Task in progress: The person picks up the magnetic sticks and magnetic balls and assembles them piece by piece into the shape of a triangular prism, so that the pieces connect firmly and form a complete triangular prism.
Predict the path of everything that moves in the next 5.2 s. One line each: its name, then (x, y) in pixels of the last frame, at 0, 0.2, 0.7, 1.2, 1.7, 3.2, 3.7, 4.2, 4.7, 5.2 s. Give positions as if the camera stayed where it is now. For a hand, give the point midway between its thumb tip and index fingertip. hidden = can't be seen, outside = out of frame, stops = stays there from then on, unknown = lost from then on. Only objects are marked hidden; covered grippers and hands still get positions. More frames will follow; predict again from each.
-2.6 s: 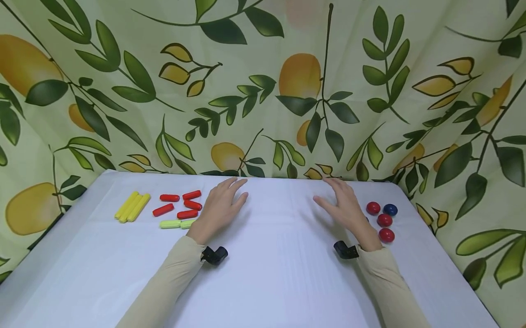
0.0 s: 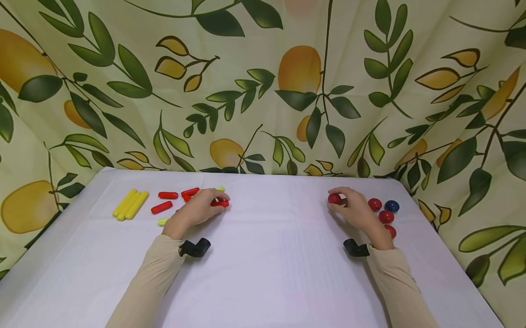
short red magnetic stick: (220, 203) (222, 203) (226, 205) (231, 209) (236, 212) (250, 220) (253, 225) (253, 225) (260, 228) (264, 231)
red magnetic ball: (334, 200) (330, 201) (324, 202) (318, 204) (310, 208) (289, 223) (289, 225) (287, 226) (283, 228) (281, 230)
left hand: (228, 207) (230, 206) (234, 208) (239, 213) (245, 217) (257, 225) (260, 229) (259, 230) (267, 232) (269, 236)
right hand: (334, 201) (329, 203) (324, 203) (320, 205) (310, 210) (288, 228) (286, 231) (288, 231) (283, 233) (280, 235)

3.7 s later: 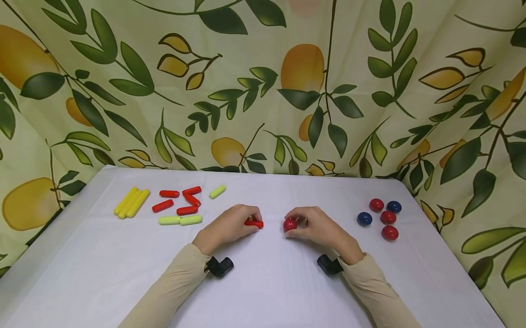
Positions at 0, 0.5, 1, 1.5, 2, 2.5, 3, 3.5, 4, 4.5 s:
short red magnetic stick: (254, 224) (254, 224) (261, 227) (265, 230) (265, 229) (266, 227) (269, 230) stops
red magnetic ball: (290, 225) (289, 226) (285, 227) (282, 230) (281, 234) stops
left hand: (262, 229) (260, 229) (268, 232) (271, 236) (267, 231) (269, 231) (275, 236) (275, 238) stops
right hand: (288, 231) (290, 231) (285, 232) (282, 235) (283, 239) (287, 238) (306, 220) (323, 213) (333, 207) (349, 212)

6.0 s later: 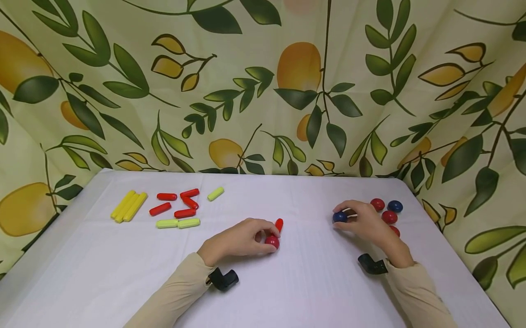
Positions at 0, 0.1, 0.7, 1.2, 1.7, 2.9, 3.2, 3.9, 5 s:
short red magnetic stick: (279, 226) (279, 226) (285, 232) (288, 234) (289, 236) (286, 234) stops
red magnetic ball: (272, 242) (272, 243) (272, 244) (272, 245) (272, 245) (268, 234) stops
blue magnetic ball: (339, 217) (337, 218) (325, 220) (314, 226) (308, 229) (304, 235) stops
left hand: (280, 248) (279, 249) (279, 250) (279, 251) (278, 251) (268, 231) (264, 226) (248, 209) (228, 200)
right hand: (339, 221) (337, 221) (323, 224) (315, 231) (308, 235) (305, 241) (305, 240) stops

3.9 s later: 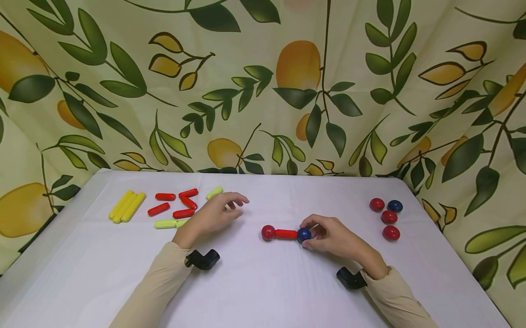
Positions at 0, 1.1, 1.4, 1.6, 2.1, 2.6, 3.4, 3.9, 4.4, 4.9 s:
short red magnetic stick: (286, 234) (284, 232) (283, 233) (282, 231) (275, 228) (277, 224) (278, 225) (275, 233) (271, 237) (271, 238)
red magnetic ball: (268, 233) (267, 232) (266, 231) (264, 229) (258, 226) (260, 219) (261, 220) (257, 233) (253, 234) (253, 235)
blue magnetic ball: (304, 235) (302, 234) (301, 233) (300, 233) (292, 231) (293, 229) (295, 229) (293, 234) (289, 240) (288, 243)
short light green magnetic stick: (215, 192) (215, 195) (215, 198) (217, 199) (225, 199) (231, 211) (242, 217) (247, 211) (254, 213) (257, 216)
left hand: (247, 209) (227, 200) (226, 201) (226, 201) (227, 201) (234, 213) (244, 221) (249, 217) (256, 218) (259, 220)
right hand: (305, 240) (303, 237) (301, 238) (300, 236) (293, 233) (294, 231) (295, 231) (292, 238) (288, 245) unknown

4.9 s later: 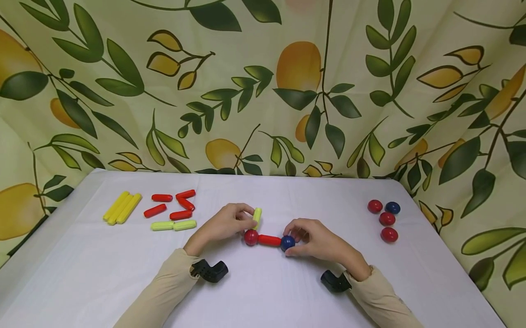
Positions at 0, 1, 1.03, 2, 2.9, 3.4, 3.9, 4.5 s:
blue magnetic ball: (288, 244) (287, 250) (287, 250) (281, 261) stops
short light green magnetic stick: (256, 218) (261, 219) (262, 219) (266, 223) stops
red magnetic ball: (389, 235) (389, 235) (389, 235) (389, 235) (389, 235) (389, 235) (389, 235) (376, 231)
left hand: (258, 222) (262, 231) stops

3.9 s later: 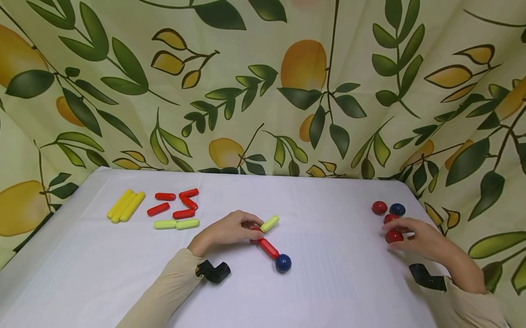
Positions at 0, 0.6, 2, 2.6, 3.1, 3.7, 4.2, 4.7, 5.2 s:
short red magnetic stick: (269, 248) (269, 248) (266, 250) (266, 250) (264, 251) (263, 249) (264, 242) (264, 233) (264, 230)
red magnetic ball: (256, 233) (256, 233) (256, 233) (256, 233) (256, 233) (258, 230) (262, 226) (266, 218) (268, 216)
blue magnetic ball: (283, 263) (283, 264) (278, 267) (279, 267) (273, 271) (268, 270) (266, 263) (260, 250) (259, 247)
short light green magnetic stick: (270, 223) (270, 224) (271, 226) (271, 226) (272, 228) (275, 230) (280, 228) (282, 223) (284, 222)
red magnetic ball: (394, 237) (380, 233) (318, 219) (303, 218) (294, 223) (293, 229) (297, 228) stops
left hand: (266, 233) (266, 233) (266, 233) (266, 233) (266, 234) (267, 232) (254, 225) (243, 217) (233, 216)
right hand: (392, 241) (380, 237) (319, 223) (302, 222) (294, 228) (290, 234) (295, 234) stops

